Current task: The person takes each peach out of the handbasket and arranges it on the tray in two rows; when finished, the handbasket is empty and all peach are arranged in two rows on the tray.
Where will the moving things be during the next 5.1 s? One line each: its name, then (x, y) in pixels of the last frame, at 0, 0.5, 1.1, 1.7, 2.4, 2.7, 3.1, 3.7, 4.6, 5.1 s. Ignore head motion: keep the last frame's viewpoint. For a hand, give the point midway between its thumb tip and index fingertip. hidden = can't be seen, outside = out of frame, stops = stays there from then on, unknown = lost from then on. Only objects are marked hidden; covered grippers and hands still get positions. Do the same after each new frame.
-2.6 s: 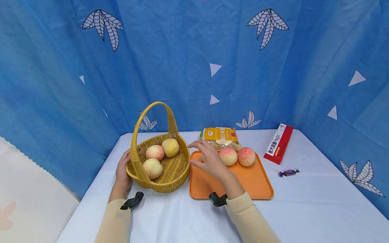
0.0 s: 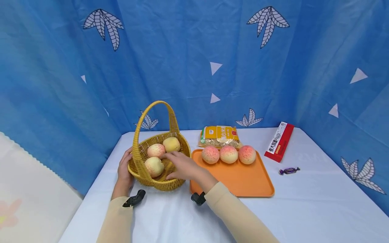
pink and cream peach: (154, 167) (154, 167) (154, 167) (155, 168) (157, 170) (157, 170) (158, 171) (158, 165) (163, 164) (164, 164)
right hand: (161, 169) (156, 166) (151, 168) (154, 168) (154, 168) (153, 169) (154, 172) (154, 164) (160, 164) (163, 164)

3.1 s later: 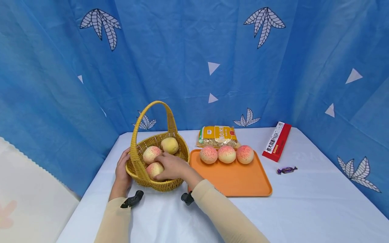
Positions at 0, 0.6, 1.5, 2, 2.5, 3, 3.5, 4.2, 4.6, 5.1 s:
pink and cream peach: (156, 171) (156, 165) (160, 164) (162, 164) (169, 165) (171, 165) (174, 165) (180, 162) (184, 160) (191, 156)
right hand: (152, 172) (152, 165) (158, 164) (161, 164) (168, 165) (169, 166) (172, 166) (179, 162) (183, 159) (186, 157)

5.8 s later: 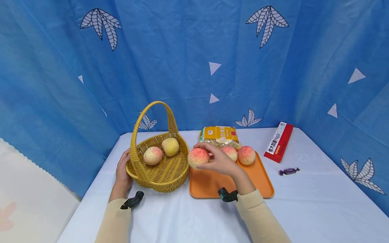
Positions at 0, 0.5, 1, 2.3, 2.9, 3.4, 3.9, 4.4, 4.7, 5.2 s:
pink and cream peach: (198, 159) (200, 162) (201, 166) (207, 172) (209, 173) (209, 173) (210, 174) (210, 176) stops
right hand: (194, 158) (195, 161) (196, 166) (203, 174) (205, 174) (206, 174) (207, 173) stops

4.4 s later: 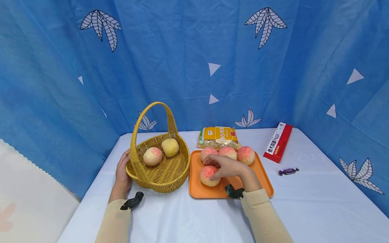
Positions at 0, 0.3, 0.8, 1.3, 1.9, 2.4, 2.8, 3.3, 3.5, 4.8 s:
right hand: (206, 173) (206, 172) (206, 171) (203, 165) (189, 154) (177, 158) (171, 156) (163, 156) (160, 156) (151, 154)

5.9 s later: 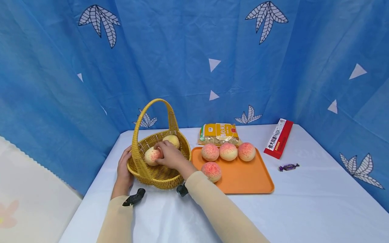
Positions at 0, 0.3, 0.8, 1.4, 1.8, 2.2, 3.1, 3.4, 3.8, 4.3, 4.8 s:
pink and cream peach: (154, 156) (154, 158) (155, 159) (155, 161) (156, 161) (156, 161) (155, 151) (154, 150) (154, 150) (154, 148) (157, 149)
right hand: (152, 156) (153, 158) (153, 156) (153, 159) (152, 162) (151, 161) (151, 150) (149, 149) (149, 148) (149, 147) (152, 148)

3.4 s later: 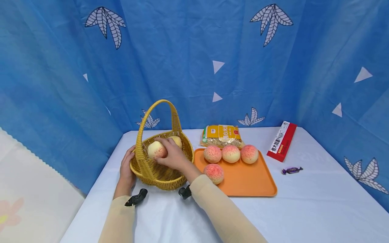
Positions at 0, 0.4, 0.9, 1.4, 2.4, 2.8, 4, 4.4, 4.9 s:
pink and cream peach: (157, 151) (157, 150) (157, 149) (160, 150) (169, 151) (173, 151) (195, 152) (202, 152) (210, 151)
right hand: (152, 150) (152, 149) (153, 148) (155, 148) (166, 150) (171, 150) (194, 151) (201, 150) (209, 150)

